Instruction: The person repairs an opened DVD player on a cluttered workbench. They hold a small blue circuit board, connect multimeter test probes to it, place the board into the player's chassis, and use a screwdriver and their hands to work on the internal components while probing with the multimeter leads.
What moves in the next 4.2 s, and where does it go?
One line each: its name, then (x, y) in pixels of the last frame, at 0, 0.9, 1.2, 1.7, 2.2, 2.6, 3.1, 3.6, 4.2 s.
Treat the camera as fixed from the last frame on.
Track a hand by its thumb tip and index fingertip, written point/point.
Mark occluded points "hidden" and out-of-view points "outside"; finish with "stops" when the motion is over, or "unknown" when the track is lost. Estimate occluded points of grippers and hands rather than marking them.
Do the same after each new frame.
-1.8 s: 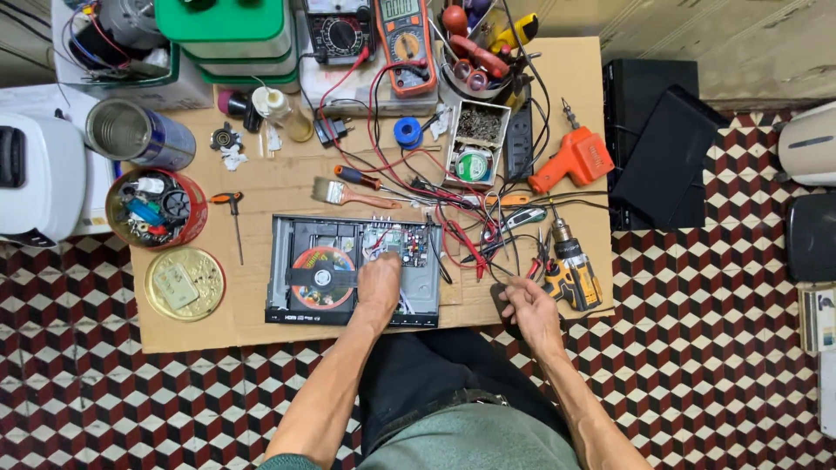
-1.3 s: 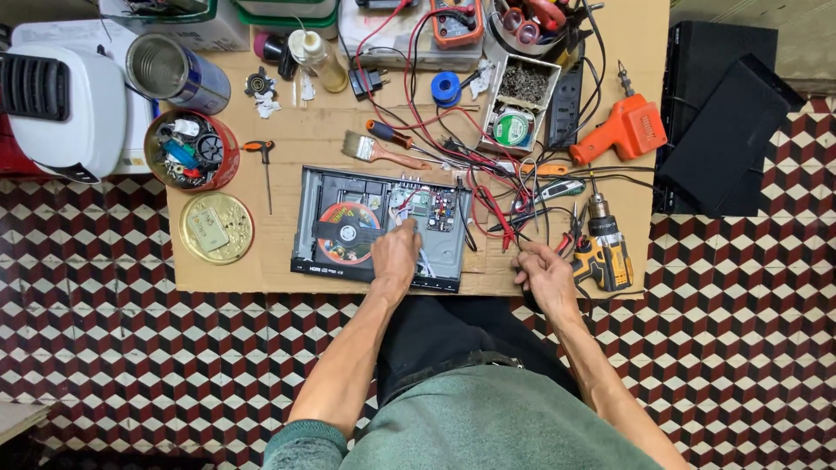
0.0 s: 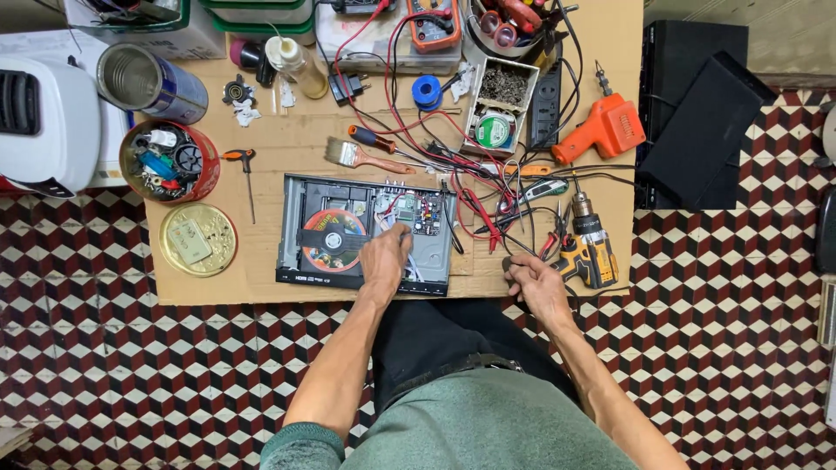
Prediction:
small flat paintbrush: (358, 157) (358, 157) (358, 157) (358, 157) (358, 157) (358, 157) (358, 157) (354, 171) (390, 142)
left hand: (410, 237)/(406, 230) (409, 248)/(405, 244) (416, 257)/(420, 249) (418, 273)/(421, 262) (411, 269)/(416, 268) (408, 277)/(411, 269) (395, 270)/(401, 269) (367, 257)/(379, 257) (371, 239)/(383, 242)
right hand: (515, 269)/(509, 262) (516, 225)/(509, 216) (472, 203)/(463, 197) (441, 267)/(434, 263) (518, 271)/(522, 258) (531, 231)/(533, 222) (472, 215)/(473, 215) (372, 168)/(377, 163) (395, 151)/(399, 132)

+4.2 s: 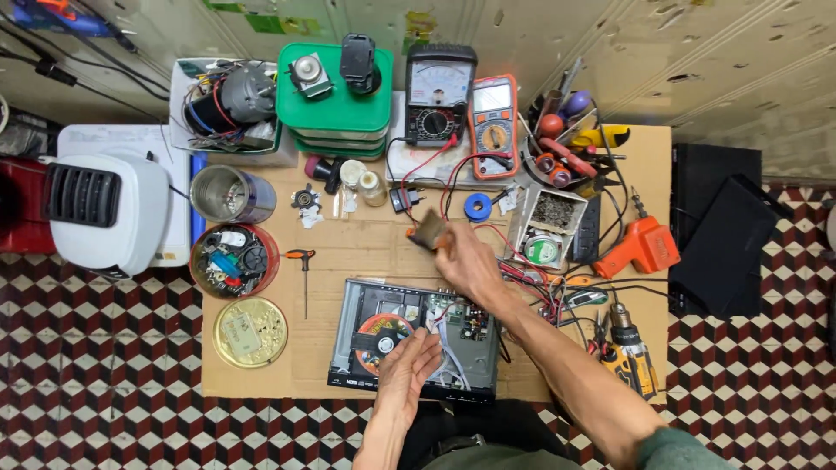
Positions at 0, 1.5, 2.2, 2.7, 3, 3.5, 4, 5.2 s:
screwdriver with blue and orange handle: (411, 234) (411, 239) (584, 355) (605, 415) (578, 430) (549, 408) (539, 392) (532, 377)
left hand: (418, 334)/(427, 335) (399, 318)/(409, 320) (450, 361)/(460, 352) (485, 386)/(494, 379) (487, 375)/(493, 370) (486, 351)/(489, 347) (488, 348)/(490, 340) (489, 348)/(491, 336)
right hand: (444, 249)/(448, 231) (410, 241)/(411, 233) (654, 397)/(657, 377) outside/(687, 461) outside/(607, 461) (560, 452)/(565, 429) (544, 431)/(548, 410) (534, 409)/(540, 388)

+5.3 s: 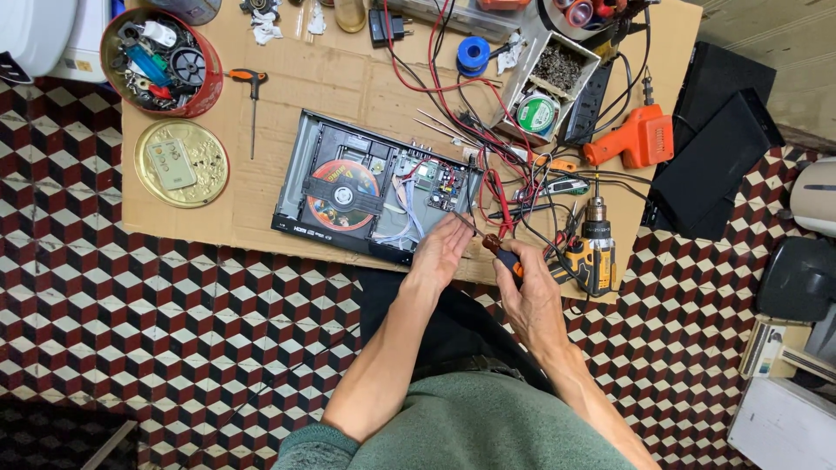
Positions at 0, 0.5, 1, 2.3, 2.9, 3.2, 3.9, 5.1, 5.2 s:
screwdriver with blue and orange handle: (495, 248) (493, 242) (484, 226) (478, 205) (481, 217) (481, 213) (505, 216) (455, 291) (453, 289)
left hand: (454, 223)/(456, 213) (452, 221)/(455, 212) (452, 220)/(452, 210) (408, 224)/(407, 214) (440, 225)/(441, 225) (436, 230)/(440, 226) (436, 215)/(431, 213) (400, 212)/(410, 207) (400, 212)/(410, 205)
right hand: (495, 264)/(507, 244) (493, 256)/(507, 235) (480, 234)/(490, 219) (476, 217)/(483, 194) (479, 230)/(483, 201) (473, 224)/(488, 192) (502, 228)/(511, 210) (455, 307)/(466, 299) (453, 305)/(465, 296)

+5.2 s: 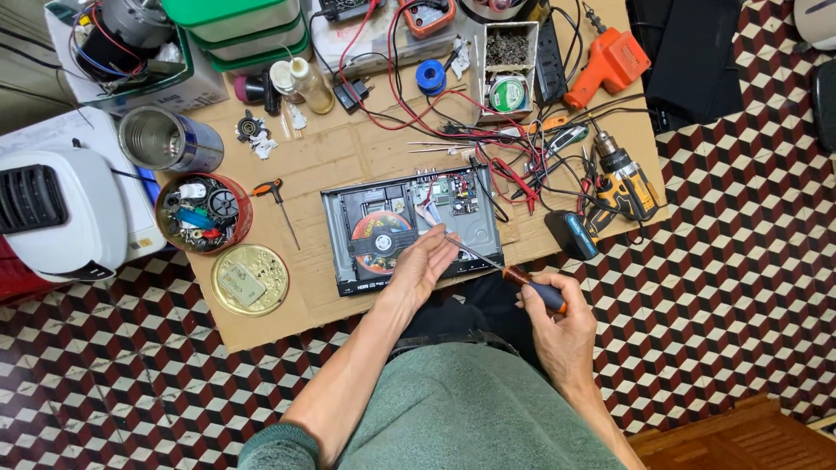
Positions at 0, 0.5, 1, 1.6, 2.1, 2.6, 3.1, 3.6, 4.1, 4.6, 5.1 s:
screwdriver with blue and orange handle: (519, 277) (508, 274) (492, 260) (483, 249) (481, 244) (476, 232) (474, 230) (474, 230) (479, 222) (475, 218) (479, 215)
left hand: (440, 235)/(444, 226) (438, 232)/(444, 227) (449, 227)/(456, 232) (451, 228)/(458, 227) (456, 229)/(458, 223) (455, 227)/(457, 221) (454, 225)/(460, 221) (458, 239)/(451, 221) (462, 241)/(455, 222) stops
right hand: (525, 291)/(532, 278) (515, 294)/(520, 278) (494, 287)/(498, 266) (488, 275)/(486, 254) (484, 266)/(484, 249) (486, 261)/(478, 244) (486, 264)/(473, 242) (470, 248)/(473, 229) (475, 225)/(491, 214) (475, 228)/(479, 202) (476, 214)/(492, 204)

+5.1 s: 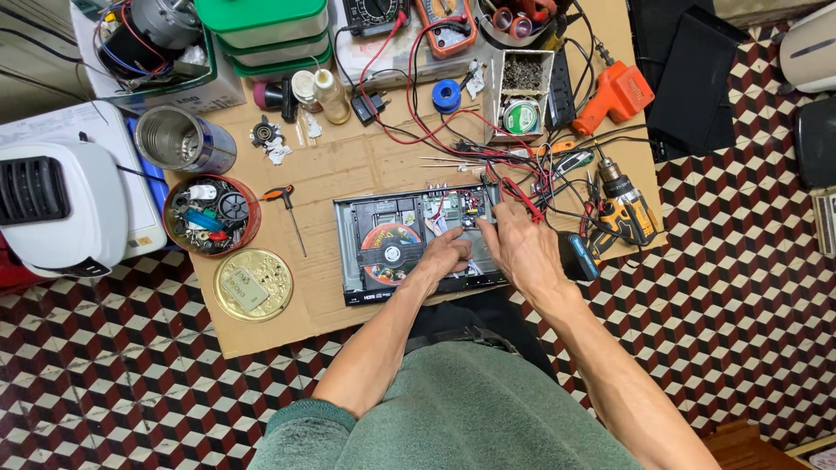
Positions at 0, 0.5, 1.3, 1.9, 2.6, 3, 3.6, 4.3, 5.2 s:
screwdriver with blue and orange handle: (486, 225) (484, 228) (485, 227) (488, 231) (483, 233) (476, 230) (477, 229) (478, 228) (527, 237)
left hand: (466, 252)/(460, 229) (464, 250)/(459, 228) (464, 251)/(461, 227) (466, 250)/(458, 229) (472, 243)/(465, 230) (473, 245)/(476, 229) (472, 244)/(470, 230) (472, 242)/(468, 229) (479, 235)/(476, 228)
right hand: (483, 223)/(499, 215) (485, 239)/(488, 215) (482, 230)/(493, 220) (490, 245)/(494, 216) (480, 242)/(487, 229) (474, 241)/(481, 227) (482, 243)/(483, 221) (478, 234)/(490, 225) (528, 241)/(546, 235)

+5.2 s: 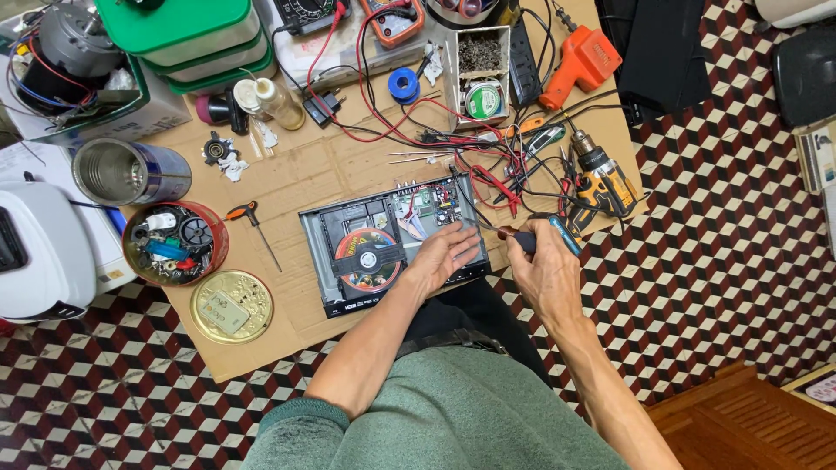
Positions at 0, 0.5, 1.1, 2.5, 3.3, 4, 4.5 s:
screwdriver with blue and orange handle: (509, 235) (505, 233) (493, 228) (486, 221) stops
right hand: (512, 239)/(529, 230) (504, 237)/(522, 233) (498, 240)/(508, 218) (479, 233)/(496, 198) (484, 233)/(489, 208) (478, 225)/(500, 219) (478, 221)/(505, 221)

